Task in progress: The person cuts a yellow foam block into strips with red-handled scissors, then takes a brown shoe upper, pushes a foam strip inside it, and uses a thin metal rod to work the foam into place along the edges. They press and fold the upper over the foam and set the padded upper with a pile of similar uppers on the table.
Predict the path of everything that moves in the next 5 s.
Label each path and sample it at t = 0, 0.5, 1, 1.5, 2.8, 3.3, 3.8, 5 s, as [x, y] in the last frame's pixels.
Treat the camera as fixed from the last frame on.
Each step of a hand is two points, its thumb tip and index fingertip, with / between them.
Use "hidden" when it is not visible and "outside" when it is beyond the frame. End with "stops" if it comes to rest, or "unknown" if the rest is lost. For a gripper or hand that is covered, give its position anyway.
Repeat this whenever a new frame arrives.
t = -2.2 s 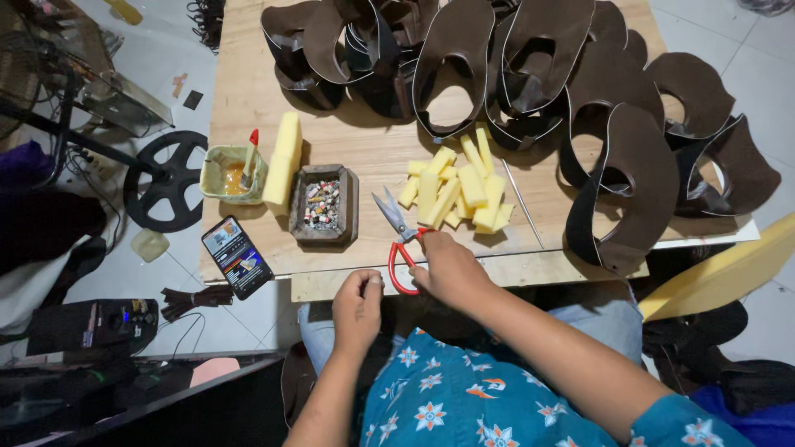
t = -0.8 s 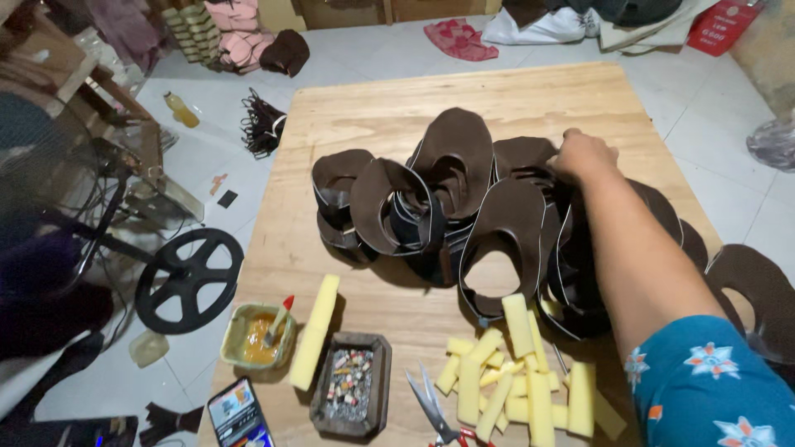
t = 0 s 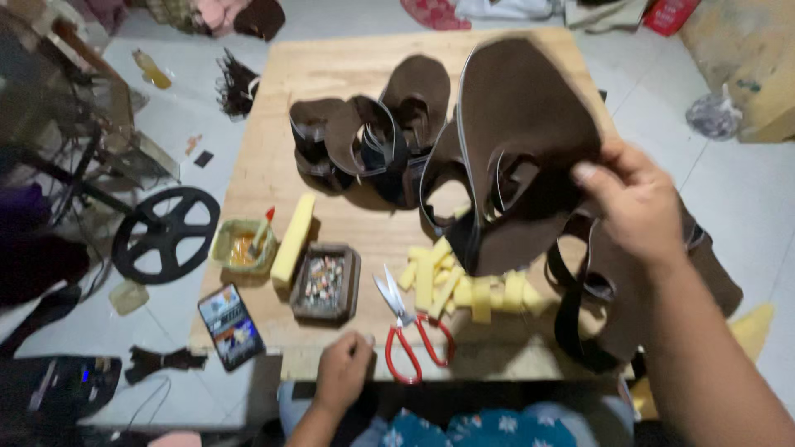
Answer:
brown shoe upper: [524, 155] [388, 408] outside [376, 316] [488, 97] stops
brown shoe upper: [314, 127] [314, 127] [314, 127] [314, 127] [314, 127] [314, 127] [314, 127] [320, 147]
left hand: [371, 339]/[366, 354] [446, 392]/[445, 359] [439, 408]/[441, 379] [399, 351]/[418, 374] [387, 323]/[377, 333] [386, 325]/[377, 333] [386, 327]/[375, 335] [385, 340]/[373, 343]
right hand: [582, 171]/[581, 153] [496, 343]/[482, 328] [461, 404]/[455, 385] [472, 406]/[456, 381] [427, 145]/[428, 139] [500, 353]/[473, 363] unknown

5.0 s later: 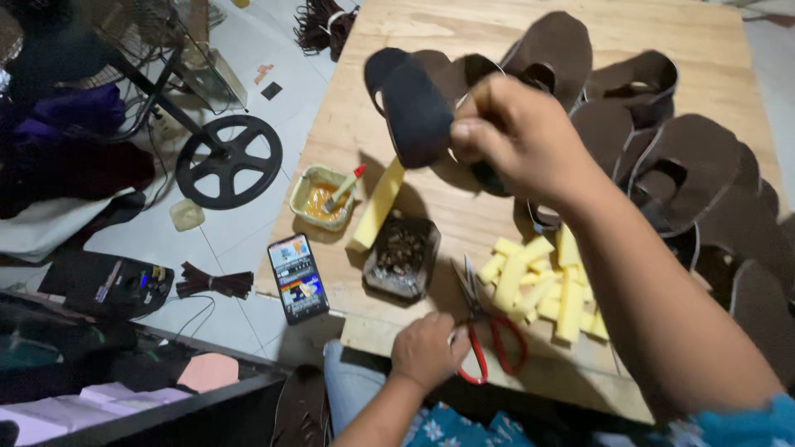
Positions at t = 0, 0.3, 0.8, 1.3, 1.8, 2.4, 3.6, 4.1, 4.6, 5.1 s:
red-handled scissors: [481, 323] [481, 323] [481, 323] [481, 323] [480, 334] [536, 409] [480, 379] [482, 384] [530, 444] outside
brown shoe upper: [425, 112] [420, 272] [470, 297] [433, 285] [387, 285] [434, 294] [555, 410] [555, 410] [345, 263] [394, 300]
left hand: [460, 336]/[445, 336] [446, 330]/[460, 333] [452, 377]/[478, 359] [477, 412]/[460, 367] [437, 409]/[427, 360] [437, 382]/[418, 339] [445, 382]/[451, 372] [445, 383]/[448, 372] [415, 372]/[379, 341] [488, 434]/[446, 387]
right hand: [462, 136]/[469, 127] [552, 394]/[551, 377] [538, 439]/[538, 426] outside/[524, 435] [487, 378]/[508, 349] outside/[529, 420] outside/[535, 438] outside/[532, 441] [517, 430]/[536, 396] [502, 395]/[500, 368]

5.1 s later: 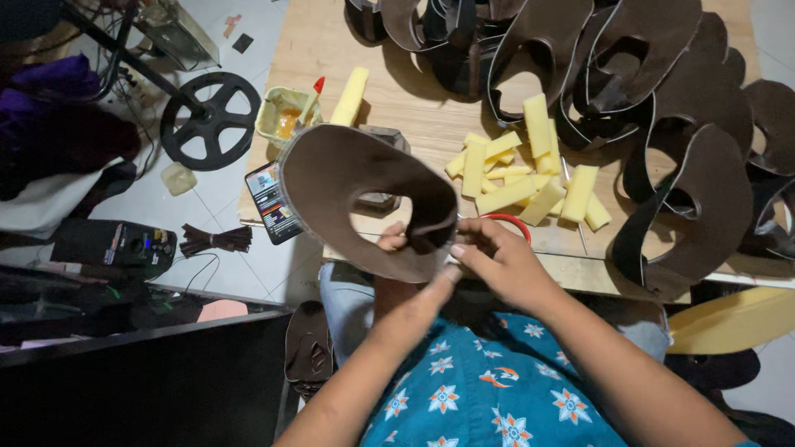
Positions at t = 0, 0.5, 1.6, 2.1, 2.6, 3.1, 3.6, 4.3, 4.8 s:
brown shoe upper: [369, 199] [530, 339] [445, 362] [404, 313] [386, 255] [387, 256] [388, 252] [389, 238] [390, 246]
yellow foam strip: [543, 201] [543, 201] [543, 201] [543, 201] [521, 184] [474, 228] [430, 234] [420, 225] [420, 230]
left hand: [445, 271]/[405, 237] [449, 283]/[435, 275] [460, 297]/[450, 289] [448, 307]/[439, 270] [424, 253]/[427, 235] [434, 261]/[431, 238] [426, 249]/[434, 230] [425, 243]/[417, 218] [424, 250]/[425, 228]
right hand: [463, 250]/[462, 231] [487, 281]/[485, 269] [480, 280]/[489, 263] [509, 231]/[504, 204] [520, 213]/[515, 195] [473, 239]/[489, 223] [434, 239]/[444, 225] [424, 237]/[433, 224] [422, 237]/[432, 237]

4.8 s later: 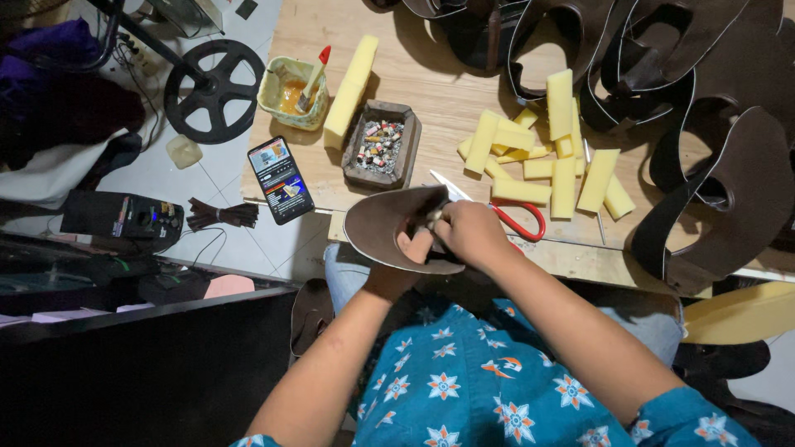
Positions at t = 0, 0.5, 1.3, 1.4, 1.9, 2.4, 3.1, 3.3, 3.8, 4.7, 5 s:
brown shoe upper: [400, 230] [391, 239] [385, 257] [385, 257] [380, 241] [428, 247] [455, 241] [421, 217] [387, 239] [387, 240] [405, 259]
yellow foam strip: [435, 220] [430, 225] [421, 234] [419, 234] [414, 226] hidden hidden hidden [461, 263] [458, 247] [469, 267]
left hand: [435, 235]/[437, 212] [440, 248]/[433, 218] [421, 255]/[413, 232] [417, 251]/[411, 227] [408, 240]/[412, 209] [402, 223]/[397, 206] [421, 225]/[432, 221] [407, 229]/[427, 222] [446, 245]/[436, 246] [432, 239]/[435, 246] [449, 250]/[458, 244]
right hand: [432, 221]/[443, 220] [426, 223]/[434, 218] [433, 228]/[434, 226] [432, 231]/[433, 230] [432, 244]/[427, 232] [438, 245]/[433, 224] [453, 235]/[451, 221] [452, 243]/[453, 228] [452, 235]/[468, 215] [446, 240]/[464, 216] [454, 238]/[466, 208]

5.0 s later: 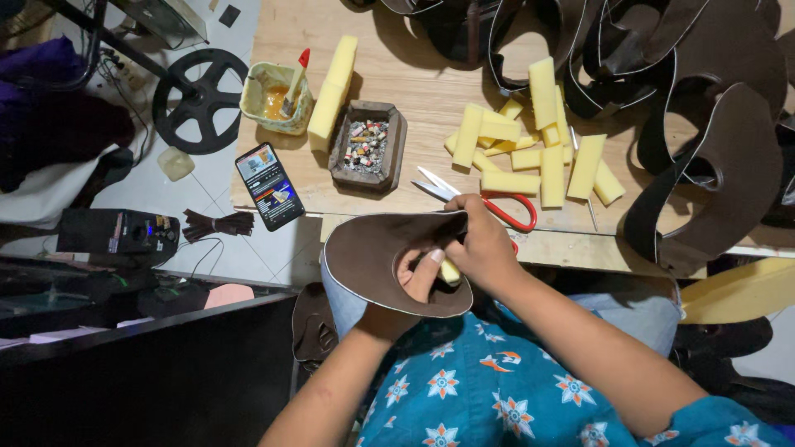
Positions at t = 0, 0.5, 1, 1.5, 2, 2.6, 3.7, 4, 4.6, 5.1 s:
brown shoe upper: [395, 261] [397, 283] [380, 270] [388, 275] [399, 270] [397, 274] [506, 286] [492, 278] [506, 273] [509, 284]
yellow foam strip: [448, 269] [451, 253] [418, 231] hidden hidden hidden hidden hidden hidden hidden
left hand: [438, 250]/[447, 242] [437, 266]/[437, 242] [422, 262]/[421, 251] [417, 246]/[418, 237] [407, 235]/[409, 236] [402, 221]/[401, 214] [445, 258]/[458, 253] [445, 260]/[456, 254] [461, 272]/[460, 264] [464, 287]/[467, 271]
right hand: [443, 236]/[454, 205] [446, 229]/[447, 215] [435, 239]/[441, 218] [422, 223]/[432, 214] [418, 228]/[424, 218] [427, 223]/[427, 210] [461, 305]/[452, 246] [445, 269]/[442, 236] [465, 278]/[461, 237] [479, 300]/[466, 246]

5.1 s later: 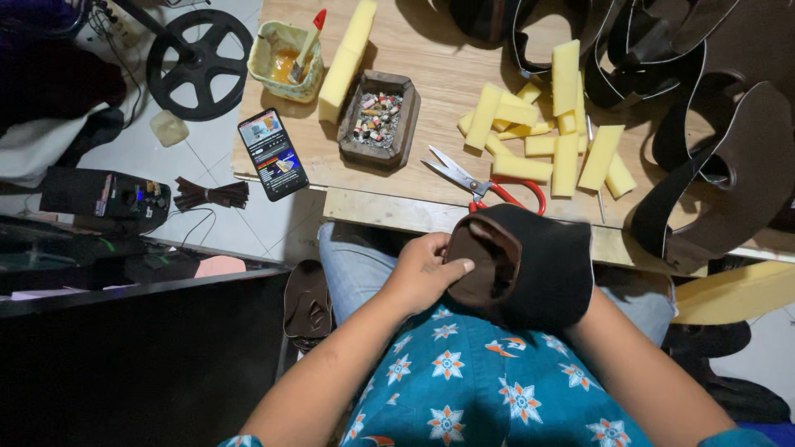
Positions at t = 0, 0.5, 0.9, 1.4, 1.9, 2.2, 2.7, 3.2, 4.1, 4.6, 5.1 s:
brown shoe upper: [518, 266] [477, 269] [475, 293] [443, 307] [425, 263] [383, 244] [360, 282] [360, 291] [375, 276] stops
yellow foam strip: hidden hidden hidden hidden hidden hidden [445, 243] [433, 267] [447, 266] [449, 265] [449, 275]
thin metal rod: [598, 191] [598, 191] [598, 191] [598, 191] [598, 191] [598, 191] [593, 155] [575, 208] [592, 242] [546, 291] [522, 295]
left hand: [472, 266]/[475, 251] [468, 263]/[474, 248] [464, 268]/[471, 247] [463, 267]/[467, 252] [462, 263]/[476, 250] [449, 250]/[460, 240] [449, 269]/[460, 251] [437, 285]/[455, 270] [445, 286]/[467, 275] [444, 287]/[465, 277] [450, 303]/[465, 296]
right hand: [485, 279]/[478, 225] [470, 242]/[470, 226] [475, 241]/[474, 224] [472, 260]/[476, 257] [476, 263]/[503, 266] [491, 244]/[498, 234] [578, 203]/[601, 187] [574, 249]/[587, 239] [525, 254]/[522, 245] [493, 283]/[491, 264] [485, 292]/[480, 273]

